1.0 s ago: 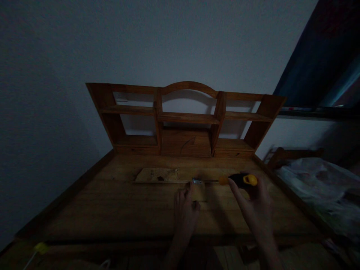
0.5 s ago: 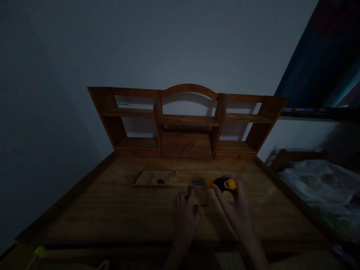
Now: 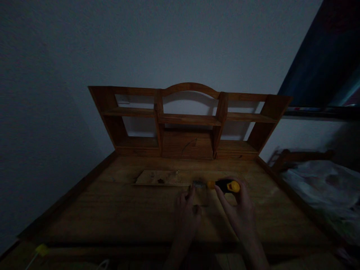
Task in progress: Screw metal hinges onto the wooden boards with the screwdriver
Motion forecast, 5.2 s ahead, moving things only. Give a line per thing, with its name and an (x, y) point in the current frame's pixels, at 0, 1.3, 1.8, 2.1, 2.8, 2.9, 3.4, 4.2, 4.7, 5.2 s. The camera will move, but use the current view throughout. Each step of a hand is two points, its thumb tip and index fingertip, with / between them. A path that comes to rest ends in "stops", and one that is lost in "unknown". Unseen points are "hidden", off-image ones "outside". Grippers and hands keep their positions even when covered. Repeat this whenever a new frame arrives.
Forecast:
yellow and black screwdriver: (220, 185) (219, 186) (219, 185) (219, 185) (220, 185) (220, 186) (218, 186) (202, 172) (204, 174) (204, 175)
right hand: (219, 188)/(227, 180) (216, 186)/(225, 181) (216, 185)/(226, 180) (216, 185)/(226, 181) (217, 185)/(227, 180) (218, 186)/(226, 180) (216, 186)/(222, 179) (202, 170)/(199, 168) (203, 172)/(201, 167) (203, 172)/(202, 163)

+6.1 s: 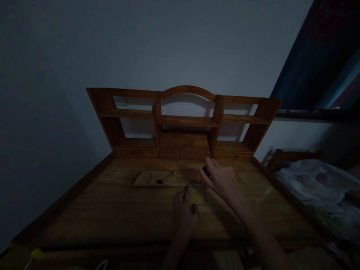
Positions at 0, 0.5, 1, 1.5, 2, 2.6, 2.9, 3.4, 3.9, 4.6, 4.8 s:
right hand: (202, 171)/(204, 165) (202, 175)/(199, 164) (200, 178)/(197, 167) (201, 174)/(199, 166) (200, 177)/(198, 164) (199, 174)/(198, 164) (201, 178)/(197, 164) (197, 175)/(195, 163) (198, 175)/(198, 167) (201, 176)/(199, 166) (203, 179)/(198, 166)

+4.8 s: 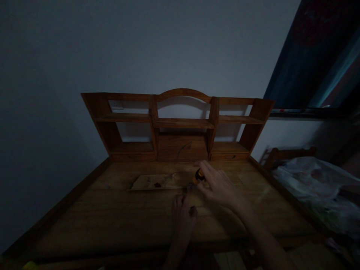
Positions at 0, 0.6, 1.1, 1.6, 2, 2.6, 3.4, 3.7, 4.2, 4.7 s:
yellow and black screwdriver: (198, 176) (200, 177) (201, 176) (199, 175) (201, 176) (205, 178) (203, 182) (203, 179) stops
right hand: (200, 180)/(195, 168) (197, 178)/(196, 171) (201, 179)/(198, 167) (198, 176)/(196, 169) (203, 179)/(198, 173) (200, 183)/(200, 177) (202, 187)/(199, 180) (206, 186)/(199, 171) (204, 185)/(199, 172) (200, 182)/(199, 175)

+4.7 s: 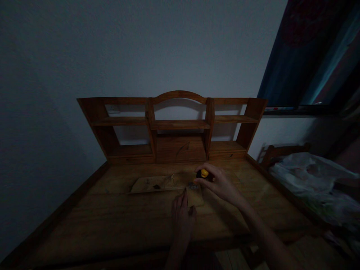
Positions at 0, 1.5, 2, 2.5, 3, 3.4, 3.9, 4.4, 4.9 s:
right hand: (197, 181)/(197, 174) (196, 182)/(198, 174) (201, 186)/(196, 175) (198, 185)/(195, 178) (195, 182)/(194, 175) (202, 187)/(196, 177) (199, 187)/(193, 177) (198, 184)/(195, 175) (199, 188)/(194, 174)

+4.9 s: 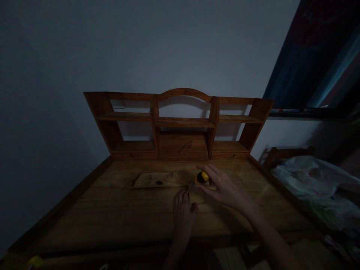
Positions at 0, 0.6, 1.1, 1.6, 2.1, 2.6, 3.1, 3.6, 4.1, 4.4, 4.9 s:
yellow and black screwdriver: (201, 179) (202, 179) (200, 180) (204, 182) (204, 172) (204, 163) (201, 162) (200, 161) (201, 161) (200, 161) (198, 160)
right hand: (202, 185)/(198, 172) (200, 183)/(199, 171) (202, 186)/(200, 176) (200, 188)/(197, 175) (198, 175)/(202, 169) (203, 168)/(203, 160) (200, 162)/(196, 154) (201, 161)/(196, 152) (201, 159)/(199, 152) (199, 159)/(197, 151) (198, 160)/(194, 151)

